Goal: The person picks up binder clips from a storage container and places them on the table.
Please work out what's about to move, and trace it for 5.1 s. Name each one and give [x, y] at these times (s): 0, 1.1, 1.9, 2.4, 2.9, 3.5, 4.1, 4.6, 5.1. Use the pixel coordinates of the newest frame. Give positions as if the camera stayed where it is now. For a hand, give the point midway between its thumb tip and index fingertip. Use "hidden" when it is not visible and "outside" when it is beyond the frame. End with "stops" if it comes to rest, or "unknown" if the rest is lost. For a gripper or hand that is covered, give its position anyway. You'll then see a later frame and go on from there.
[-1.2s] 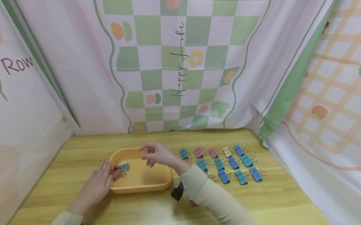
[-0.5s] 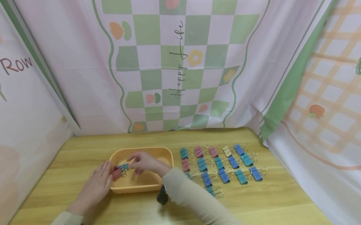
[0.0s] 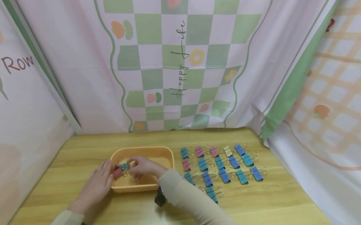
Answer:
pink binder clip: [117, 173] [121, 180] [135, 179] [145, 172] [152, 165] [166, 155] [187, 156] [204, 163] [223, 178]
right hand: [135, 169] [141, 177] [149, 168] [156, 162] [166, 156] [184, 150] [204, 150] [221, 157] [238, 169]

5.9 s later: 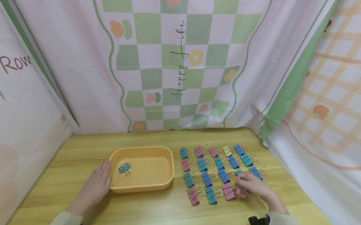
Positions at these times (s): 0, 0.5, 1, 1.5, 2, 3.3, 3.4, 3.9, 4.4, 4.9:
right hand: [243, 185] [243, 183] [241, 162] [220, 141] [194, 132] [140, 146] [138, 149] [132, 161] [130, 168] [129, 172]

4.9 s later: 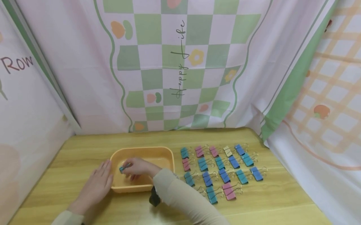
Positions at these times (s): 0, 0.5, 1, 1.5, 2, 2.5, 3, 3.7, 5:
teal binder clip: [124, 167] [123, 171] [130, 172] [136, 166] [148, 166] [163, 161] [176, 157] [200, 156] [248, 184]
right hand: [130, 171] [133, 171] [139, 169] [148, 162] [160, 160] [175, 155] [189, 151] [213, 151] [262, 179]

